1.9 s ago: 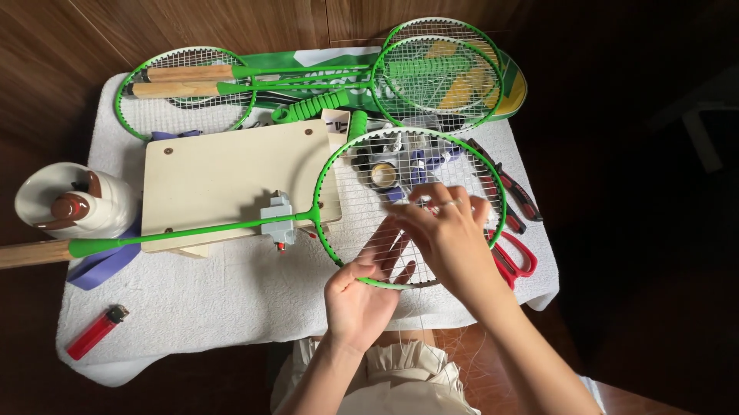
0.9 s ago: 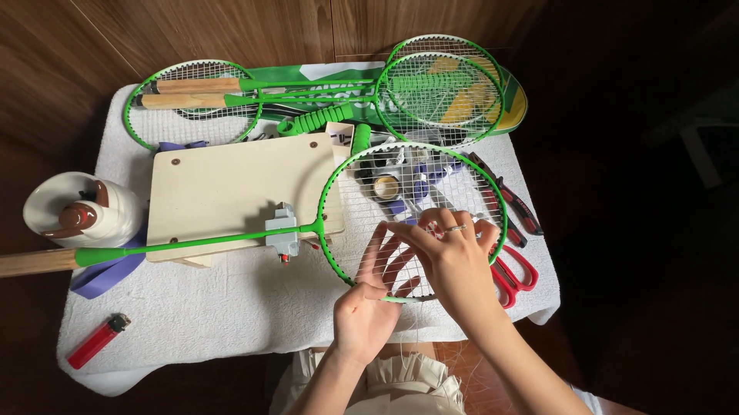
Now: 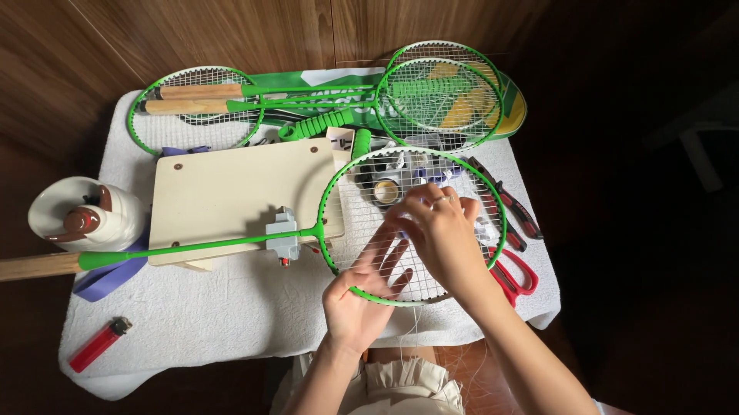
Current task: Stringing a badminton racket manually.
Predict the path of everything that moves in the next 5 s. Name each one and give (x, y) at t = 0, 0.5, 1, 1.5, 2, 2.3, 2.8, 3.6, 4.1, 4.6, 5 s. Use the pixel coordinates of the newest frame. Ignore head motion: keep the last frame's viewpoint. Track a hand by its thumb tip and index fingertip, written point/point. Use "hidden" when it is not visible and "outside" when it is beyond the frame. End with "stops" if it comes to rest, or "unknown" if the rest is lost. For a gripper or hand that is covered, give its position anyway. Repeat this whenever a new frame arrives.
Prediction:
thin white racket string: (391, 214) (384, 214) (383, 213) (385, 201) (389, 202) (383, 199) (379, 200) (385, 181) (379, 185) stops
left hand: (354, 275)/(380, 237) (361, 280)/(380, 214) (362, 282)/(381, 220) (348, 286)/(382, 214) (326, 236)/(378, 212) (336, 223)/(378, 199) (338, 224)/(377, 202) (339, 212)/(382, 188) (340, 213)/(380, 189) (336, 212)/(360, 184) (338, 209)/(376, 186)
right hand: (394, 224)/(390, 212) (395, 230)/(393, 212) (403, 239)/(392, 212) (389, 211)/(385, 198) (397, 211)/(398, 196) (393, 219)/(390, 193) (398, 222)/(386, 197) (390, 178)/(395, 159) (395, 206)/(392, 184) (389, 211)/(381, 190) (399, 223)/(382, 190)

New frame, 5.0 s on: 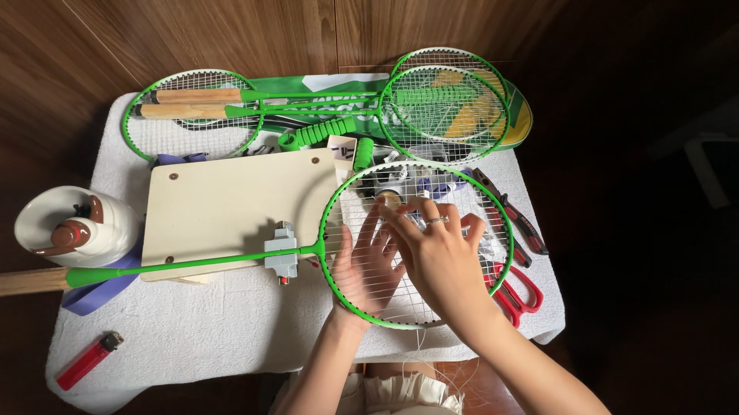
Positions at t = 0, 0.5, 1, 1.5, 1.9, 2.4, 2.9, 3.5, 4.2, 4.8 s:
thin white racket string: (381, 206) (383, 198) (389, 196) (393, 188) (385, 196) (386, 197) (378, 195) (381, 193) (408, 145) (410, 135)
left hand: (341, 227)/(381, 201) (340, 235)/(383, 203) (336, 227)/(392, 203) (336, 223)/(388, 198) (337, 221)/(379, 193) (342, 224)/(377, 195) (339, 224)/(381, 199) (344, 210)/(388, 188) (368, 227)/(395, 205) (382, 167)/(371, 153)
right hand: (405, 242)/(388, 208) (398, 216)/(396, 194) (392, 200)/(390, 191) (393, 184)/(399, 177) (399, 218)/(393, 195) (397, 230)/(393, 198) (387, 238)/(380, 194) (388, 237)/(373, 203) (414, 140)/(415, 137) (412, 134)/(411, 134)

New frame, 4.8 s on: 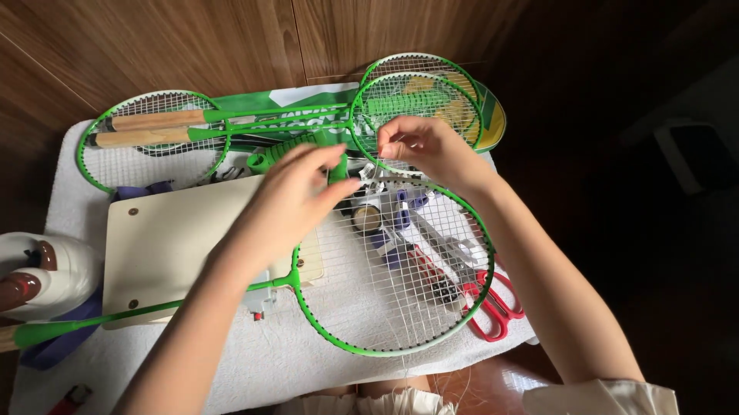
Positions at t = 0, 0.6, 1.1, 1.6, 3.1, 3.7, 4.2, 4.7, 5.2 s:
thin white racket string: (380, 156) (384, 174) (381, 167) (377, 165) (377, 207) stops
left hand: (352, 193)/(341, 178) (378, 184)/(379, 170) (370, 151)/(376, 131) (375, 162)/(381, 154) (363, 161)/(370, 186) (363, 164)/(379, 191) (355, 163)/(373, 195) (354, 162)/(376, 198) (354, 162)/(376, 190)
right hand: (382, 154)/(381, 153) (398, 174)/(394, 167) (378, 180)/(377, 168) (365, 184)/(368, 173) (392, 217)/(396, 211) (381, 216)/(384, 206) (384, 219)/(387, 215) stops

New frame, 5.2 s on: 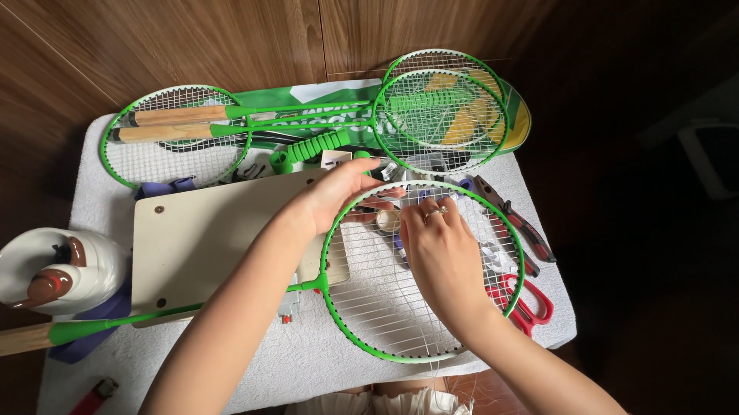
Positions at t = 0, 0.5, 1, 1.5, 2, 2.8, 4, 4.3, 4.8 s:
green and white badminton racket: (383, 276) (383, 275) (384, 275) (384, 274) (382, 274) (381, 272) (377, 276) (386, 290) (386, 290)
thin white racket string: (402, 207) (402, 206) (404, 203) (403, 196) (401, 192) (399, 187) (302, 132) (329, 173) (396, 178)
left hand: (377, 160)/(399, 189) (377, 161)/(399, 187) (376, 164)/(398, 189) (376, 163)/(395, 189) (379, 163)/(395, 188) (377, 161)/(394, 189) (138, 28)/(107, 15) (275, 155)/(258, 140) (394, 185)/(394, 183)
right hand: (407, 222)/(414, 223) (406, 218)/(414, 218) (411, 213)/(418, 213) (404, 202)/(421, 203) (401, 202)/(419, 200) (404, 198)/(418, 198) (495, 254)/(510, 221) (523, 268)/(554, 227) unknown

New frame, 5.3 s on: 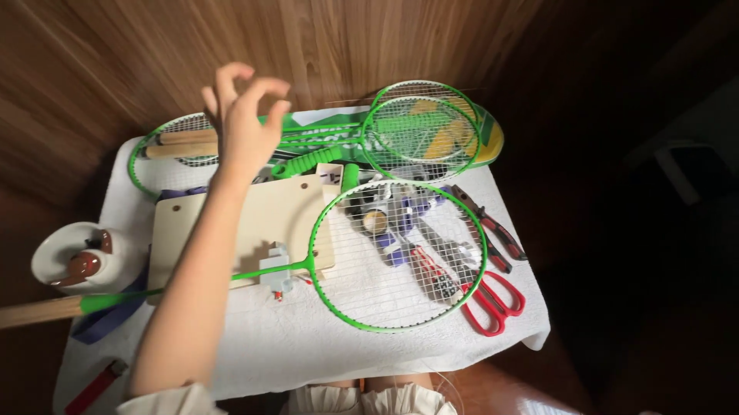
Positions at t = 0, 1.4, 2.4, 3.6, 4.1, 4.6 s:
thin white racket string: (300, 124) (271, 99) (376, 179) (329, 145) (377, 175) (321, 148)
left hand: (282, 106)/(281, 93) (269, 90)/(273, 97) (362, 187)/(365, 184) (343, 137)/(332, 111) (365, 186)/(365, 184) (310, 147)/(335, 122)
right hand: (732, 68)/(688, 60) (470, 229)/(460, 231) stops

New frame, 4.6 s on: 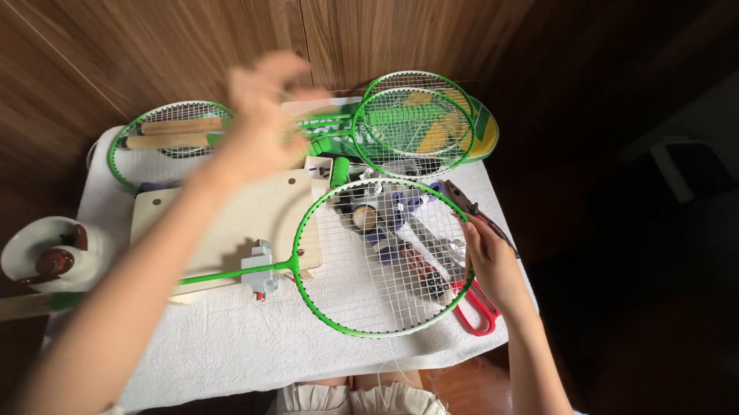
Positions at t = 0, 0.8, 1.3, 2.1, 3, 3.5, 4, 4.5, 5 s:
thin white racket string: (312, 141) (281, 65) (309, 76) (363, 162) (369, 175) (247, 49) (278, 58) (217, 64) (231, 67)
left hand: (300, 139)/(326, 113) (341, 162)/(357, 145) (340, 153)/(336, 162) (388, 180)/(377, 193) (343, 180)/(374, 178) (185, 85)/(187, 89) (351, 172)/(356, 174) (320, 144)/(353, 128) (236, 102)/(233, 101)
right hand: (465, 227)/(457, 226) (466, 229)/(459, 225) (463, 230)/(459, 220) (465, 231)/(463, 223) (467, 233)/(466, 226) (467, 232)/(472, 223) stops

